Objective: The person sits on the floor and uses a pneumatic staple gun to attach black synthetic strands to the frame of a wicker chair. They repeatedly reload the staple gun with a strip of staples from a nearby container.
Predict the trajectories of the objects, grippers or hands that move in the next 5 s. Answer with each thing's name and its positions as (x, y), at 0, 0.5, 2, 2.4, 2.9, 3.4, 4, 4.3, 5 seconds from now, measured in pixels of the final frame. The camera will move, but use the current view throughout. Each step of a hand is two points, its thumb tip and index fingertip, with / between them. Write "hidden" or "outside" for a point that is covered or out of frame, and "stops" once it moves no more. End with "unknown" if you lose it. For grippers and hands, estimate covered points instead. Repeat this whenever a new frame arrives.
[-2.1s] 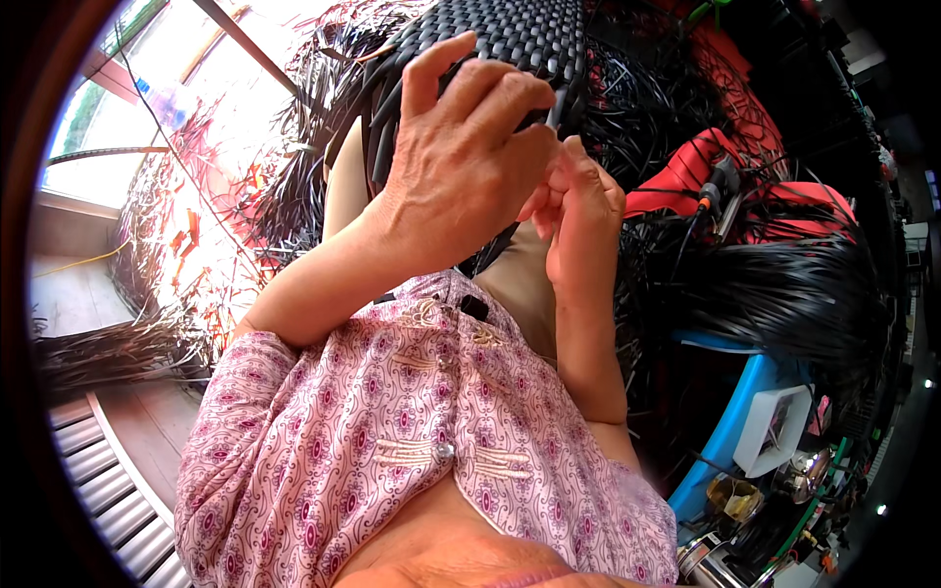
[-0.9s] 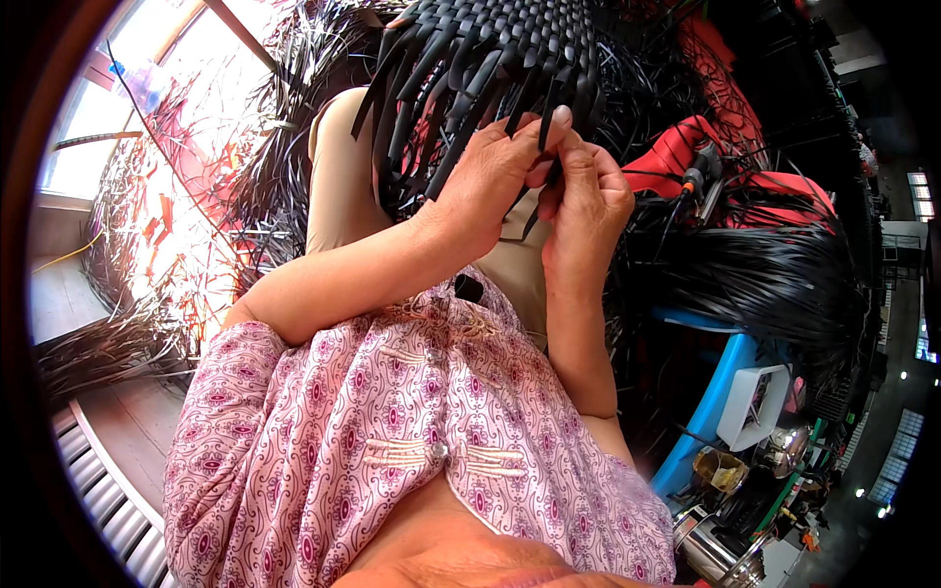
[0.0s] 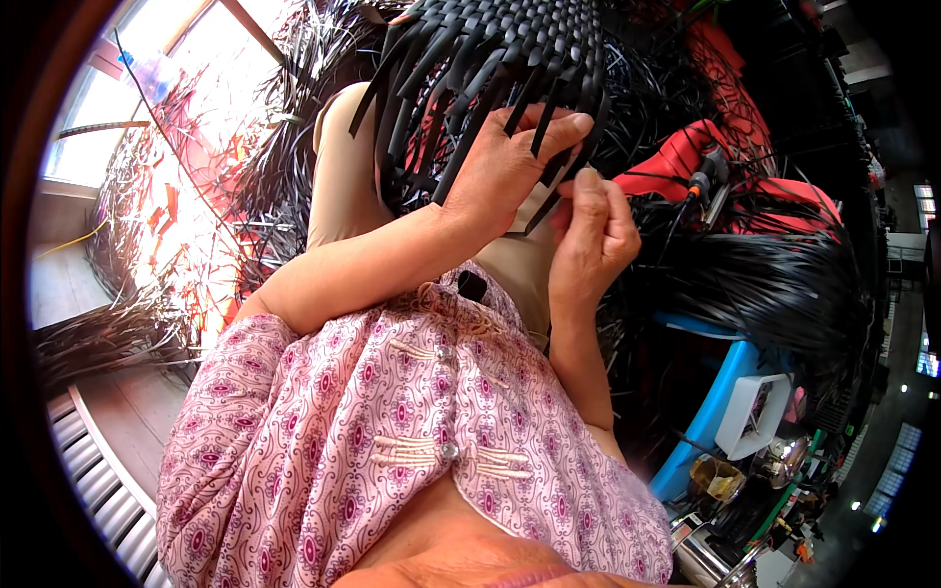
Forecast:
grey and red pneumatic staple gun: (712, 173) (712, 173) (720, 171) (738, 169) (682, 250) (599, 246) (595, 239) (593, 241) (574, 247)
black woven wicker chair frame: (503, 38) (514, 32) (523, 56) (509, 29) (503, 50) stops
left hand: (587, 125)/(572, 130) (556, 124)/(562, 116) (533, 170)/(534, 177) (530, 165)/(540, 175) (547, 123)/(560, 126) (553, 142)/(556, 128) (547, 136)/(559, 130) (552, 140)/(559, 130) (556, 141)/(560, 130)
right hand: (590, 169)/(569, 184) (539, 162)/(548, 167) (697, 174)/(712, 179) (737, 176)/(759, 169) (623, 278)/(641, 274) (550, 273)/(570, 263) (538, 272)/(557, 265) (534, 277)/(543, 270) (524, 266)/(544, 250)

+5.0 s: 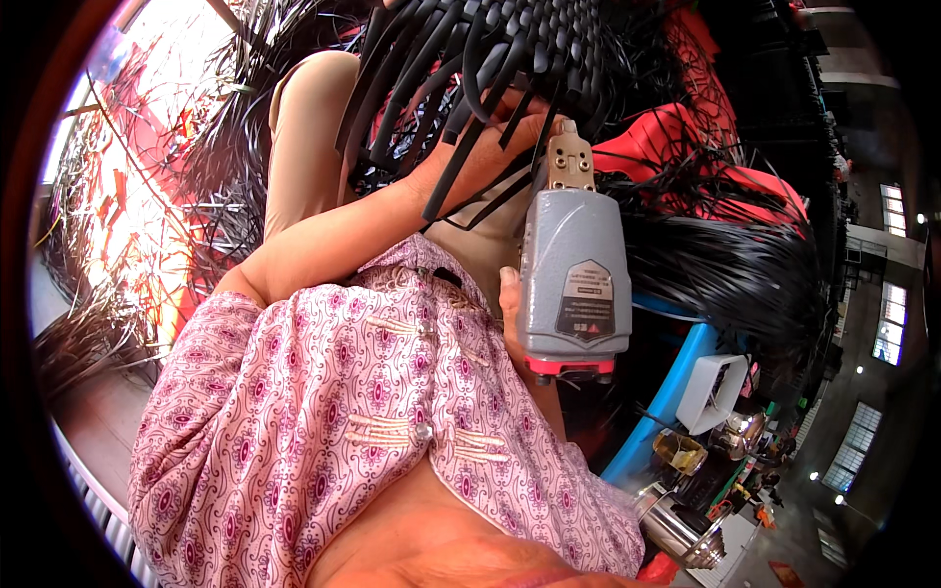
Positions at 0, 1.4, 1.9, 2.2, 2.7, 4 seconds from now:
grey and red pneumatic staple gun: (575, 262) (595, 267) (611, 268) (608, 264) (597, 258) (574, 246)
black woven wicker chair frame: (507, 34) (495, 11) (508, 12) (505, 9) (506, 9) (493, 24)
left hand: (552, 135)/(557, 123) (515, 131)/(509, 103) (537, 128)/(519, 119) (534, 121)/(522, 124) (533, 41)/(533, 107) (531, 116)/(519, 108)
right hand: (509, 266)/(528, 247) (538, 282)/(550, 269) (538, 288)/(547, 293) (534, 286)/(551, 279) (521, 287)/(554, 277) (507, 273)/(531, 253)

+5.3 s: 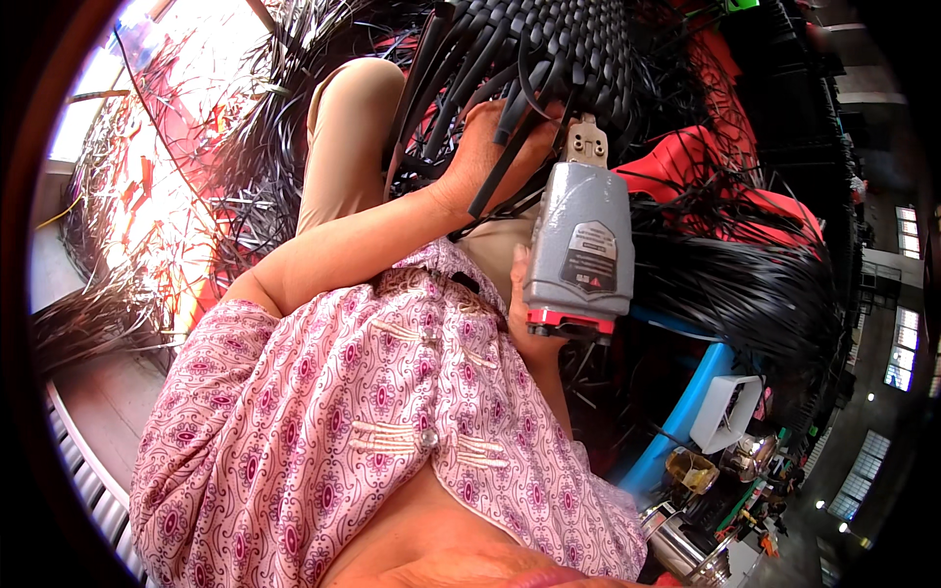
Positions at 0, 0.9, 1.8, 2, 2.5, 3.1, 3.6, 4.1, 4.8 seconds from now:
grey and red pneumatic staple gun: (581, 235) (631, 255) (625, 248) (620, 245) stops
black woven wicker chair frame: (544, 38) (544, 21) (557, 22) (557, 20) (555, 16) (554, 13) (553, 8) (546, 9) (548, 24)
left hand: (546, 148)/(560, 112) (543, 137)/(531, 128) (529, 66)/(578, 102) (529, 76)/(594, 95) (538, 63)/(594, 88) (531, 72)/(603, 72) (529, 46)/(575, 80) (550, 56)/(560, 103) (549, 113)/(559, 143)
right hand: (513, 254)/(539, 241) (553, 268)/(564, 269) (558, 263)/(581, 266) (556, 263)/(587, 257) (547, 264)/(579, 243) (546, 265)/(583, 241) (544, 263)/(578, 243) (546, 262)/(577, 240) (545, 271)/(571, 255)

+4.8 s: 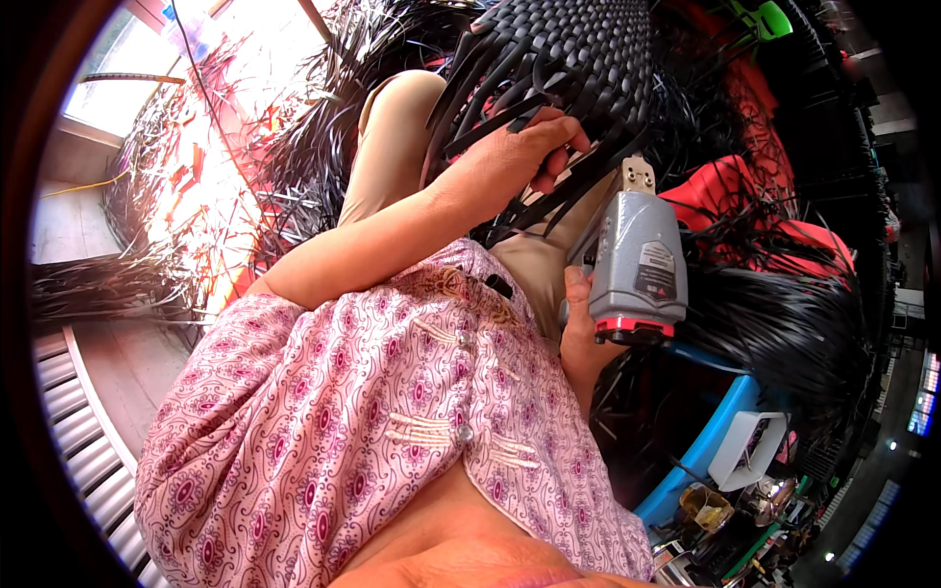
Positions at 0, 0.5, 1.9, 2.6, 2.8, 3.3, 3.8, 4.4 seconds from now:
grey and red pneumatic staple gun: (637, 256) (616, 320) (587, 244) (586, 224) (625, 265) (647, 272) (647, 272) (639, 261)
left hand: (573, 122)/(583, 152) (571, 124)/(567, 151) (572, 127)/(574, 114) (573, 120)/(575, 106) (568, 122)/(567, 135) (524, 166)/(533, 151) (515, 77)/(554, 115) (537, 97)/(561, 113)
right hand: (568, 277)/(595, 265) (578, 296)/(598, 296) (548, 283)/(551, 266) (538, 257)/(568, 239) (554, 267)/(586, 248) (582, 274)/(602, 280) (580, 281)/(612, 267) (563, 275)/(609, 258)

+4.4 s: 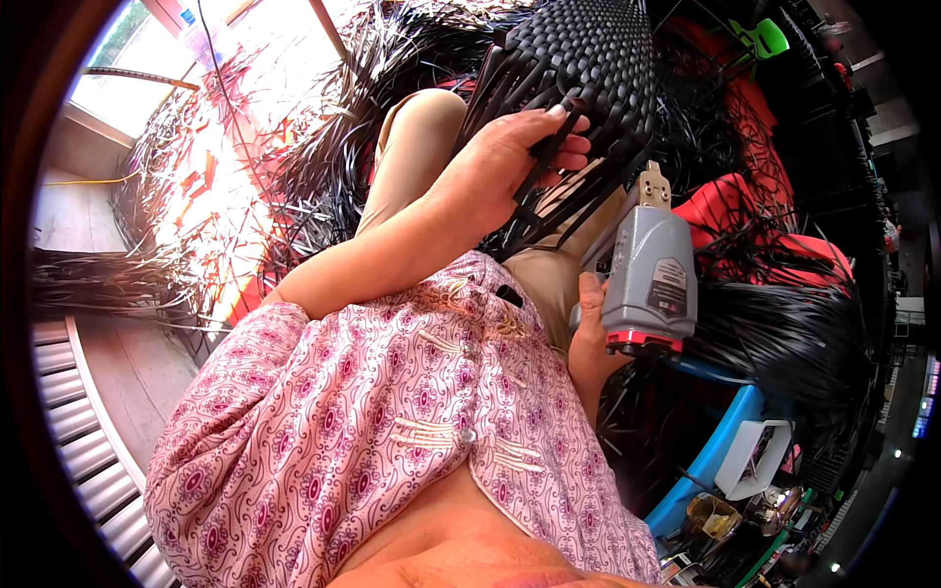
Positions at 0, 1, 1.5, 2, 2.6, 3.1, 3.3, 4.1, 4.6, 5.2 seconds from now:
grey and red pneumatic staple gun: (648, 268) (634, 260) (632, 258) (632, 259) (630, 255) (626, 255) (624, 260) (578, 247) (598, 254) (593, 252)
black woven wicker chair frame: (584, 56) (575, 43) (573, 44) (576, 44) (577, 49) (578, 56) (580, 64) (585, 75) stops
left hand: (560, 112)/(580, 127) (516, 85)/(547, 94) (532, 100)/(551, 101) (543, 95)/(557, 83) (551, 109)/(565, 122) (568, 110)/(575, 143) (559, 125)/(563, 156) (562, 132)/(570, 155) (559, 104)/(574, 133) (565, 125)/(569, 148)
right hand: (578, 280)/(620, 266) (568, 277)/(603, 262) (563, 275)/(598, 264) (566, 274)/(600, 263) (567, 273)/(597, 257) (561, 276)/(606, 254) (559, 280)/(603, 258) (544, 274)/(590, 241) (550, 283)/(592, 257) (550, 289)/(594, 259)

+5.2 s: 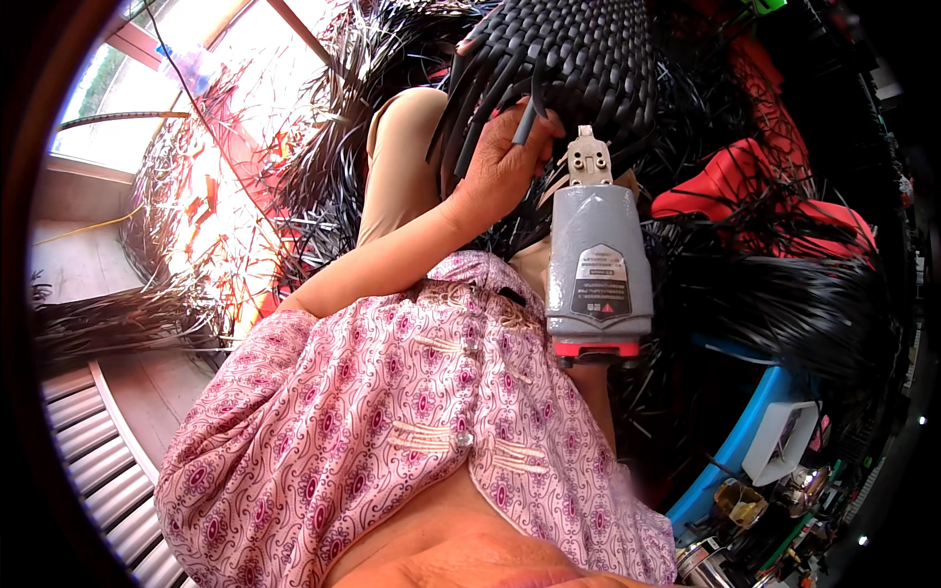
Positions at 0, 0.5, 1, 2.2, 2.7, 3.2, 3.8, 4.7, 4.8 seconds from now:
grey and red pneumatic staple gun: (595, 254) (589, 258) (573, 233) (561, 224) (583, 215) (648, 253) (658, 260) stops
black woven wicker chair frame: (566, 56) (564, 58) (567, 47) (567, 46) (559, 35) (536, 39) (557, 43) stops
left hand: (551, 115)/(559, 139) (548, 114)/(561, 145) (559, 127)/(562, 140) (551, 148)/(564, 123) (556, 132)/(571, 124) (509, 168)/(491, 156) (511, 151)/(495, 140) (534, 151)/(531, 180) (523, 134)/(534, 170)
right hand: (550, 300)/(598, 261) (546, 294)/(596, 251) (536, 280)/(589, 233) (520, 288)/(573, 231) (533, 260)/(577, 228) (571, 279)/(607, 265) (593, 280)/(625, 267) stops

